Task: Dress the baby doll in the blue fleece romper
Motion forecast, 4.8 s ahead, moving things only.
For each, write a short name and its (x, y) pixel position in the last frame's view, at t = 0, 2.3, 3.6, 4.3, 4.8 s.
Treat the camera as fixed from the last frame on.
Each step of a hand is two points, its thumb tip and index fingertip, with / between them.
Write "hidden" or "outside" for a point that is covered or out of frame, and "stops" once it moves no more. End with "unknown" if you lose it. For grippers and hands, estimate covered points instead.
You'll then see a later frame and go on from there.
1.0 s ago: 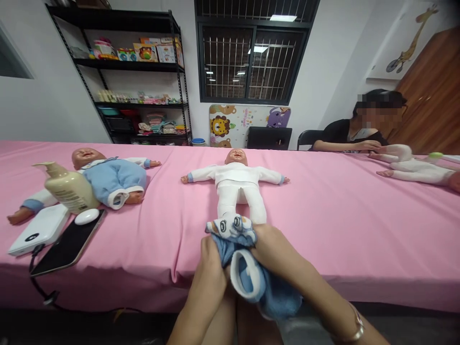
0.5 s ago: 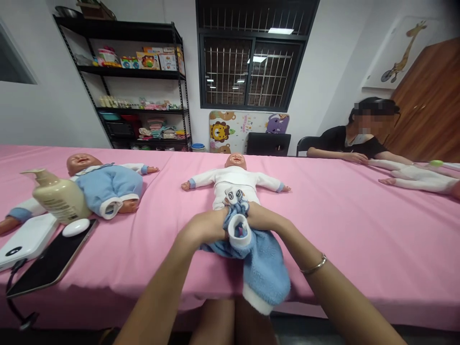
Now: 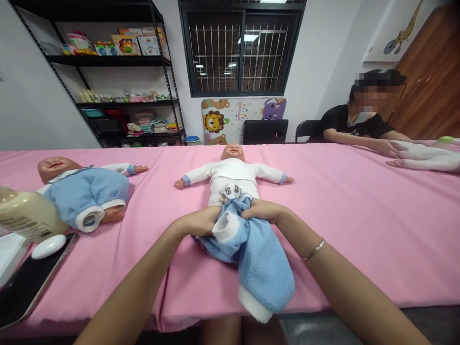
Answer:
blue fleece romper: (244, 241) (231, 224) (238, 217) (239, 229) (246, 226)
left hand: (230, 233)/(234, 229) (216, 187)/(225, 188) (217, 195)/(216, 188) (243, 220)/(234, 193) (240, 235)/(248, 240)
right hand: (242, 222)/(230, 213) (233, 217)/(229, 194) (244, 188)/(237, 183) (261, 196)/(243, 209) (253, 203)/(255, 191)

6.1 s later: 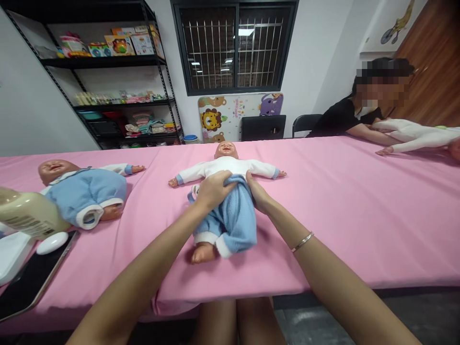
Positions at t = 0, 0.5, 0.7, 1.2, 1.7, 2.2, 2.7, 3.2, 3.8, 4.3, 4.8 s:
blue fleece romper: (230, 209) (232, 205) (231, 205) (230, 198) (230, 202) (237, 201) (232, 197) (237, 195) (230, 200) (230, 208) (227, 204)
baby doll in white top: (228, 178) (227, 179) (227, 179) (227, 180) (227, 180) (227, 180) (229, 180) (231, 180) (228, 182) (226, 188) (226, 187)
left hand: (236, 182)/(231, 185) (232, 177)/(229, 180) (233, 180)/(227, 181) (238, 177)/(231, 176) (236, 177)/(231, 176) (242, 189)/(235, 192) (242, 223)/(240, 227) (236, 203)/(232, 207) (213, 187)/(210, 178) (208, 184)/(202, 193) (203, 185)/(202, 186)
right hand: (244, 169)/(230, 176) (237, 181)/(234, 182) (239, 182)/(237, 184) (240, 182)/(238, 186) (238, 180)/(233, 178) (242, 179)/(234, 187) unknown

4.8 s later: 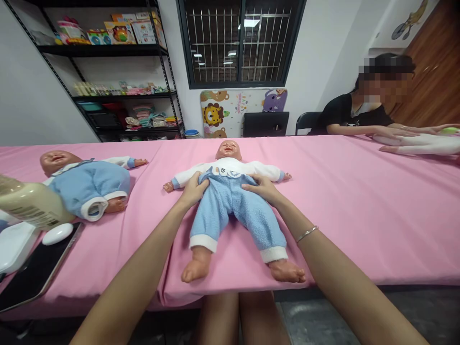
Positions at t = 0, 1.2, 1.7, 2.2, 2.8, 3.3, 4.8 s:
blue fleece romper: (232, 199) (241, 186) (238, 186) (233, 191) (240, 203) (239, 205) (242, 207)
baby doll in white top: (231, 182) (236, 173) (234, 173) (231, 176) (237, 189) stops
left hand: (208, 180)/(207, 181) (210, 175)/(217, 175) (208, 176)/(220, 179) unknown
right hand: (241, 187)/(241, 181) (252, 170)/(249, 167) unknown

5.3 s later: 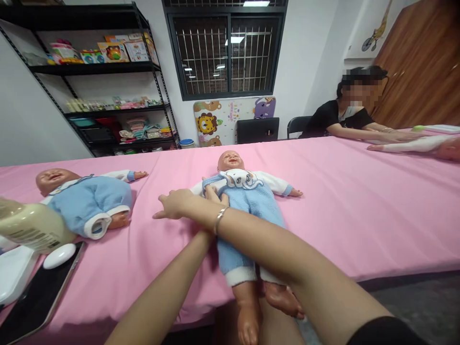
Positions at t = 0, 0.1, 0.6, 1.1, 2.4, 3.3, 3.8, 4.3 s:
blue fleece romper: (248, 206) (247, 206) (248, 207) (248, 218) (243, 215) (245, 216) (247, 216) (249, 220)
left hand: (221, 196)/(209, 188) (220, 195)/(216, 182) (224, 195)/(219, 181) (218, 189)/(205, 170) (174, 192)/(170, 189) (219, 191)/(216, 200) (263, 189)/(268, 188) (262, 183)/(261, 160)

